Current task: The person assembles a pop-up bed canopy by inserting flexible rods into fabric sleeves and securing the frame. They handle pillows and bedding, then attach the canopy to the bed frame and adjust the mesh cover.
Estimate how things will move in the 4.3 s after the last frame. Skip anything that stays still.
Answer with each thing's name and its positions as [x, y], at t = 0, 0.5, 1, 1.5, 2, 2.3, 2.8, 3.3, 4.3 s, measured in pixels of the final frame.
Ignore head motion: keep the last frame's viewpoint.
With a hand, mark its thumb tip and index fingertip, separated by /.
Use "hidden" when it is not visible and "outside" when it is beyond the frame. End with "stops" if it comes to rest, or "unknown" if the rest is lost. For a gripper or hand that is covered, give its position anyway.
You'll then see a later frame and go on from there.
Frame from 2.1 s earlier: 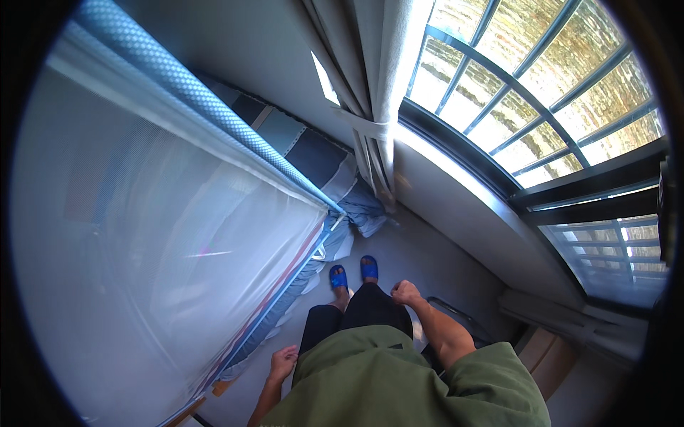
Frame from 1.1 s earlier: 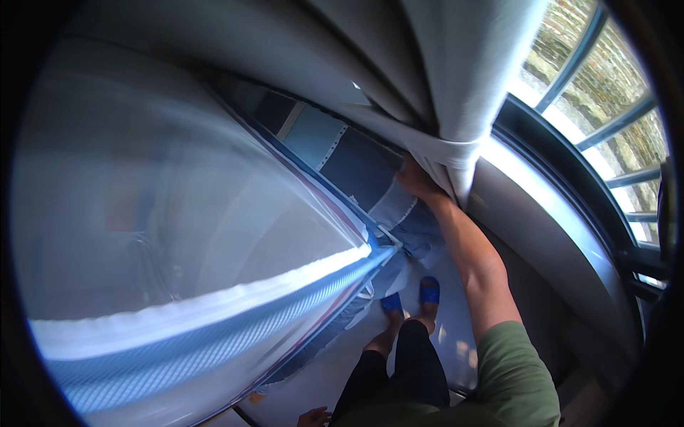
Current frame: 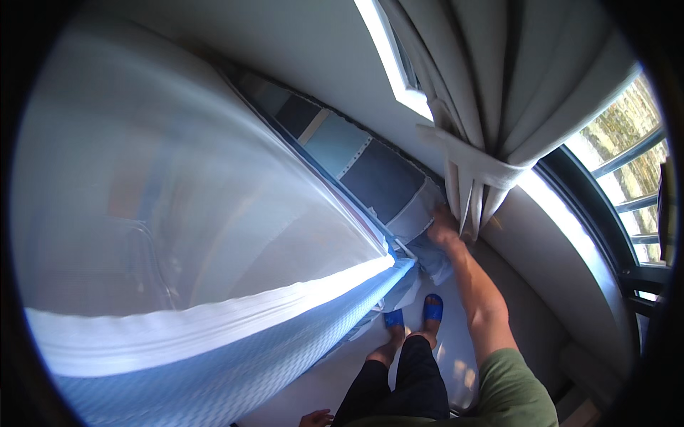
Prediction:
blue and grey striped bed sheet: [267, 246] [215, 291] stops
left hand: [325, 421]/[327, 413] [338, 411]/[339, 406] [339, 401]/[338, 394] [338, 413]/[333, 410] outside outside outside outside [195, 382]/[197, 379]
right hand: [432, 224]/[433, 206] [445, 351]/[448, 350] [447, 314]/[455, 313] [315, 362]/[319, 361] [257, 404]/[261, 402] [239, 421]/[241, 419] [205, 412]/[205, 411] [212, 413]/[213, 413] [214, 396]/[218, 398]

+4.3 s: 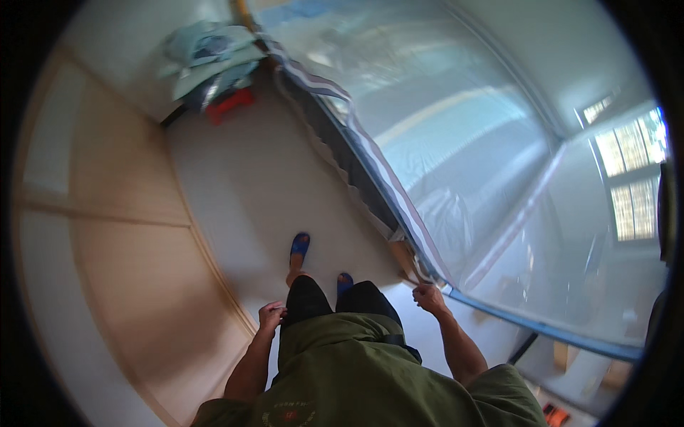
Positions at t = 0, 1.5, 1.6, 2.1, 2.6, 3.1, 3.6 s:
wooden bed with headboard: [433, 128] [409, 235] [413, 238] [418, 224] [405, 192] [406, 129] [406, 129]
left hand: [282, 308]/[281, 301] [354, 184]/[361, 188] [354, 184]/[361, 188] [356, 183]/[362, 187] [358, 191]/[364, 196] [280, 220]/[280, 220] [237, 198]/[239, 200]
right hand: [415, 293]/[415, 296] [403, 260]/[405, 250] [403, 262]/[405, 250] [403, 263]/[405, 249] [399, 267]/[399, 257] [344, 292]/[341, 297] [347, 214]/[345, 219]

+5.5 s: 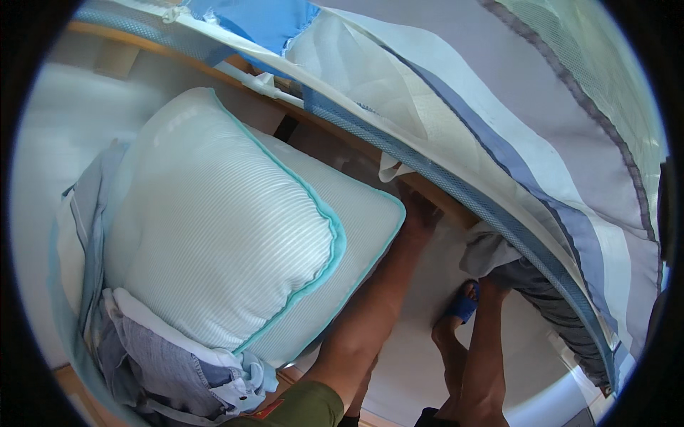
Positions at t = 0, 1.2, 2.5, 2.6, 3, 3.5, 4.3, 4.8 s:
white mesh bed canopy with blue trim: [502, 96] [502, 96] hidden hidden hidden hidden [634, 144] [557, 71]
right hand: [511, 261]/[503, 252] [537, 381]/[529, 381] unknown

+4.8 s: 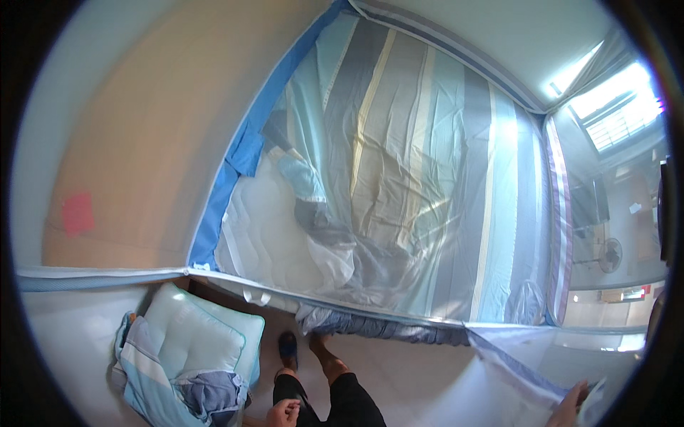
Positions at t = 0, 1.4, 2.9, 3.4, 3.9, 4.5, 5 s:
white mesh bed canopy with blue trim: [374, 160] [318, 91] [318, 91] [318, 91] outside outside outside
left hand: [298, 409]/[296, 404] [316, 312]/[301, 297] [353, 103]/[345, 115] [423, 0]/[418, 7] outside outside/[386, 7] outside/[390, 6]
right hand: [590, 378]/[586, 382] [401, 305]/[403, 305] [529, 225]/[527, 235] outside outside stops

